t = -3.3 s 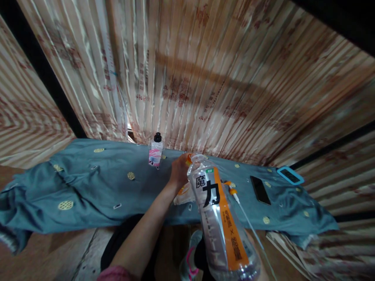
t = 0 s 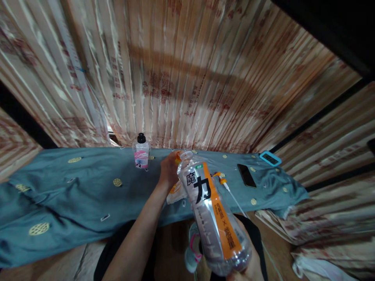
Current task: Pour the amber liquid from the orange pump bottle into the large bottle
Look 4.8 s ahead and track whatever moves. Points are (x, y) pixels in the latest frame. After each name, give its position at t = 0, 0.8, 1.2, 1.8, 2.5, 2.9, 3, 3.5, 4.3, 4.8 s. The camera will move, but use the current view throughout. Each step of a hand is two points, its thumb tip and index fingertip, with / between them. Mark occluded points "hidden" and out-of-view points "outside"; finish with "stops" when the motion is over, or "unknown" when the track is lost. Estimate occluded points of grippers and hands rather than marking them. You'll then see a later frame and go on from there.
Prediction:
right hand: (235, 279)/(223, 211) (235, 279)/(223, 212) (234, 245)/(226, 221) (237, 232)/(226, 217) (234, 235)/(224, 219) unknown

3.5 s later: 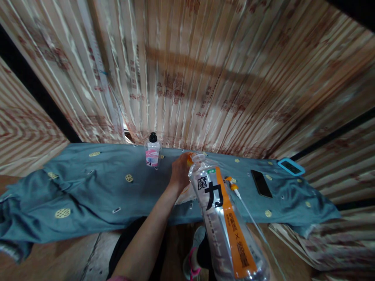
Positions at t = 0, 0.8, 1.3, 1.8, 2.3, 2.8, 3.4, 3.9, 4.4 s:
right hand: (251, 243)/(237, 226) (247, 238)/(234, 223) (246, 242)/(235, 225) (248, 243)/(236, 226) (245, 240)/(234, 223) (245, 235)/(233, 221) (248, 239)/(235, 224) unknown

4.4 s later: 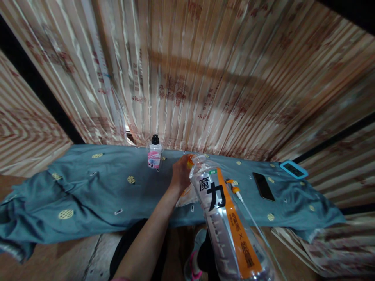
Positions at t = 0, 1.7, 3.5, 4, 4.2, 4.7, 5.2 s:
right hand: (252, 241)/(237, 225) (246, 231)/(232, 222) unknown

